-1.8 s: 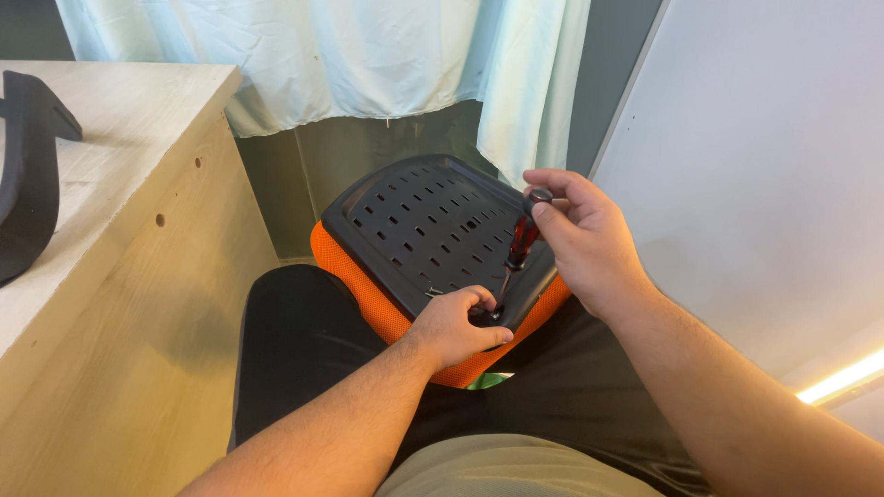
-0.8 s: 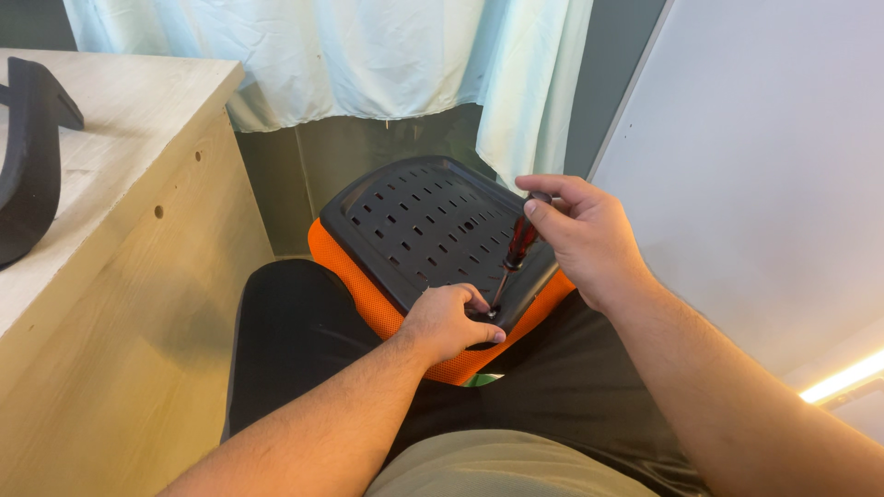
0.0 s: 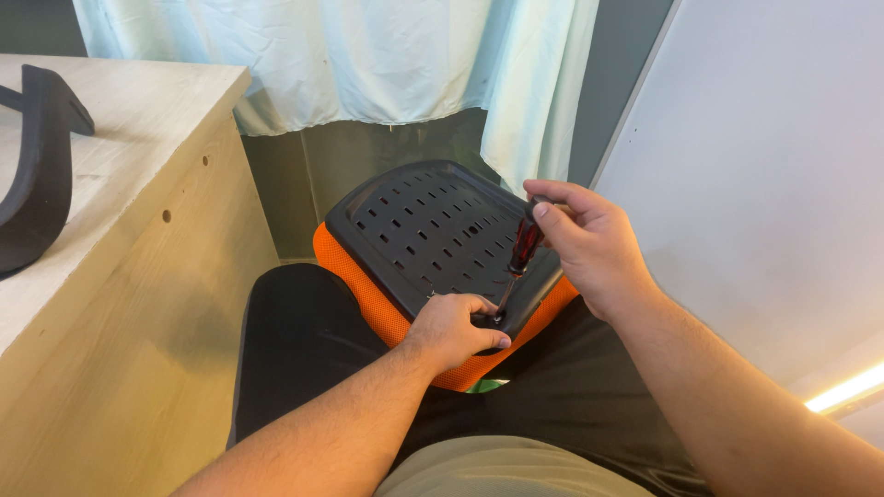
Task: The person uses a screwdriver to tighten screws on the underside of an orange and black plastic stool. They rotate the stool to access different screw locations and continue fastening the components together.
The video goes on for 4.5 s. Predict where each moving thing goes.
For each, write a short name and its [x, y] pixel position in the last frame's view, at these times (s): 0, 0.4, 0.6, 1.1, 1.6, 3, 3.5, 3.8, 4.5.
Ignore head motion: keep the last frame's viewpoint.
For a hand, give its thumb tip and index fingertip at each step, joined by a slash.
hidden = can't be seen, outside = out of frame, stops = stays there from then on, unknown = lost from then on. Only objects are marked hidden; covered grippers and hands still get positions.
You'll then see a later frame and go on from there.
red and black screwdriver: [524, 248] [525, 252] [522, 246] [524, 251] [521, 246] [515, 249] [510, 253] stops
left hand: [506, 347]/[491, 313] [505, 348]/[486, 318] [499, 337]/[496, 310] [492, 318]/[493, 315] [497, 323]/[489, 318] [481, 323]/[476, 317] stops
right hand: [540, 206]/[526, 188] [536, 213]/[526, 196] [546, 208]/[528, 186] [535, 211]/[526, 192] [543, 207]/[531, 182] [536, 212]/[526, 184] [526, 219]/[512, 186] [532, 219]/[514, 185] [524, 209]/[508, 189]

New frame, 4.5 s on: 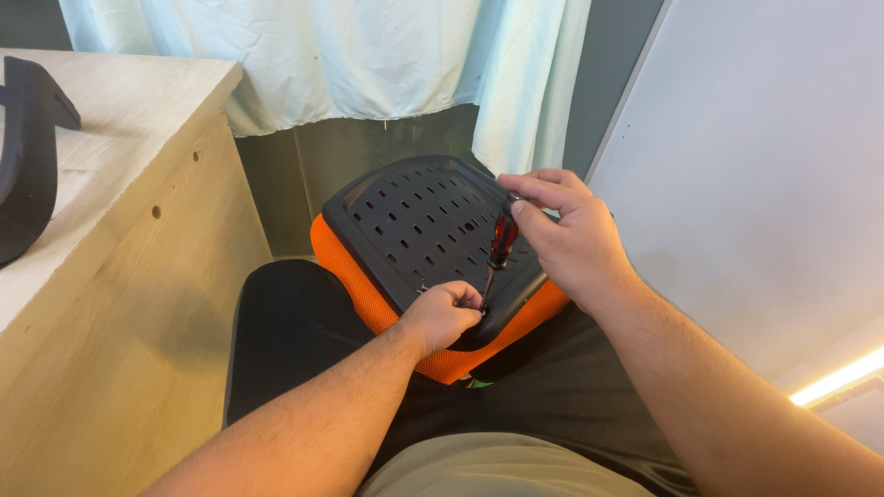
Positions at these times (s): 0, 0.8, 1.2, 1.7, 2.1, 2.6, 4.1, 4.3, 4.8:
right hand: [520, 203]/[504, 182] [529, 202]/[509, 176] [525, 203]/[505, 181] [533, 207]/[518, 178] [533, 198]/[513, 182] [530, 196]/[518, 170] [527, 200]/[518, 191] [540, 200]/[523, 180] [520, 203]/[513, 181]

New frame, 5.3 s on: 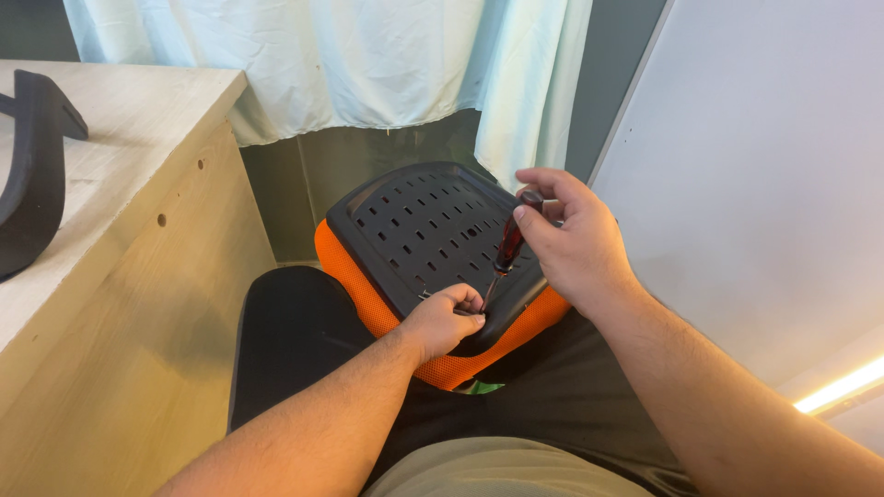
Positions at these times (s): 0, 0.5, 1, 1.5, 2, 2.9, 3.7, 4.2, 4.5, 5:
right hand: [523, 211]/[519, 182] [533, 201]/[516, 178] [519, 206]/[516, 187] [535, 197]/[515, 174] [514, 209]/[509, 186] [530, 205]/[514, 165] [525, 198]/[503, 176] [511, 207]/[505, 181] [517, 208]/[503, 178] [512, 229]/[494, 190]

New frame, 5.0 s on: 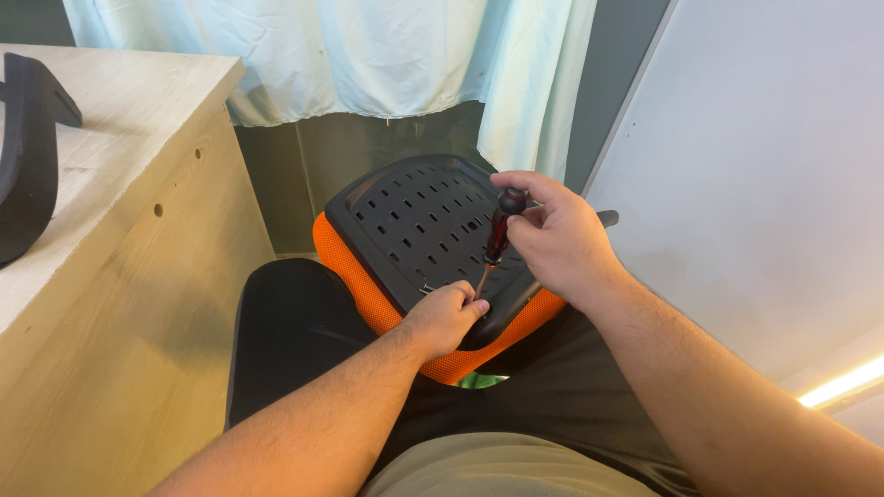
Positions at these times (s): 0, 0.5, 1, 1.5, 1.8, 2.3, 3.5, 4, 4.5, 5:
orange and black plastic stool: [432, 248] [443, 249] [443, 249] [443, 249] [443, 249] [443, 249] [443, 249] [441, 254] [443, 251] [454, 248]
red and black screwdriver: [496, 240] [523, 235] [503, 269] [494, 274] [494, 276] [496, 277] [502, 276] [500, 275] [497, 276] [489, 274]
left hand: [485, 304]/[472, 311] [463, 309]/[458, 302] [457, 309]/[463, 301] [447, 303]/[438, 291] [440, 300]/[445, 293] [444, 306]/[442, 301] [440, 326]/[457, 315] [435, 326]/[438, 326] [450, 313]/[462, 302] [476, 296]/[469, 286]
right hand: [516, 223]/[498, 184] [536, 222]/[541, 195] [517, 260]/[524, 240] [508, 266]/[516, 247] [511, 268]/[516, 249] [513, 269]/[517, 249] [521, 263]/[529, 248] [518, 267]/[527, 250] [516, 268]/[522, 254] [497, 278]/[506, 261]

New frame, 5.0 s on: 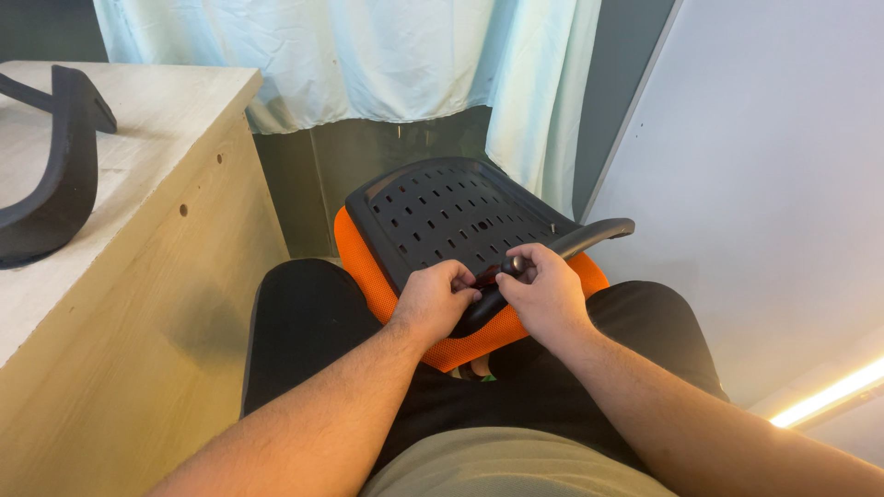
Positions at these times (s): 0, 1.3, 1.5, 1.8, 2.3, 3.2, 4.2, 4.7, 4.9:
orange and black plastic stool: [457, 248] [458, 244] [460, 246] [460, 247] [460, 251] [472, 256] stops
red and black screwdriver: [492, 275] [504, 264] [502, 261] [502, 258] [504, 259] [518, 252] [467, 255] [476, 267] [478, 263]
left hand: [479, 296]/[472, 286] [500, 308]/[497, 280] [483, 307]/[498, 276] [473, 300]/[484, 270] [451, 304]/[467, 267] [454, 265]/[445, 271] [396, 225]/[370, 221] [436, 258]/[414, 242] [428, 247]/[410, 233]
right hand: [500, 278]/[508, 262] [506, 260]/[512, 253] [508, 260]/[515, 245] [515, 261]/[525, 249] [524, 271]/[535, 255] [536, 262]/[550, 250] [479, 273]/[492, 261] [492, 272]/[497, 266] [492, 269]/[498, 258]

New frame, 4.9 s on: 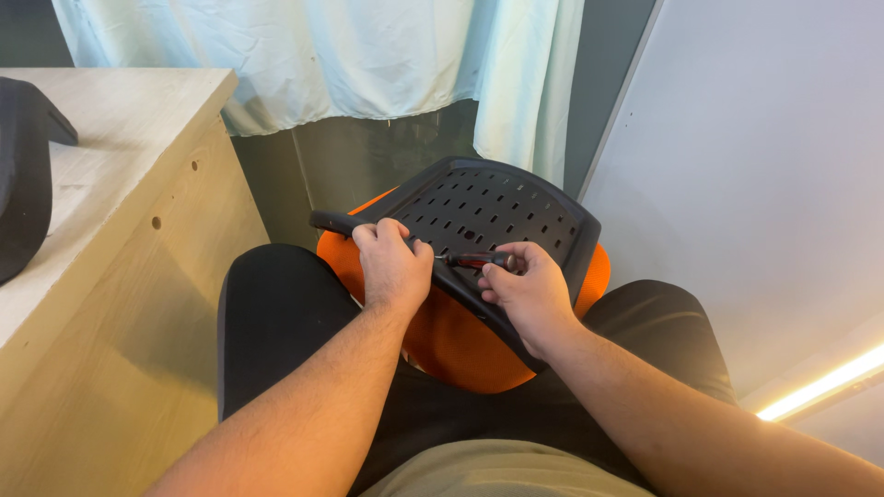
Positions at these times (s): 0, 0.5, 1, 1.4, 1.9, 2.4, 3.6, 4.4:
red and black screwdriver: [472, 260] [477, 266] [485, 274] [480, 271] [506, 271] [510, 267] [460, 251] [475, 258]
left hand: [420, 244]/[401, 231] [393, 231]/[382, 219] [449, 264]/[406, 268] [430, 250]/[397, 255] [441, 274]/[453, 246] [477, 281]/[498, 223] [464, 264]/[459, 241] [479, 271]/[475, 248]
right hand: [487, 265]/[492, 253] [494, 267]/[497, 258] [498, 276]/[499, 266] [498, 275]/[500, 266] [496, 269]/[499, 254] [488, 266]/[494, 249] [485, 345]/[477, 339] [486, 328]/[477, 323]

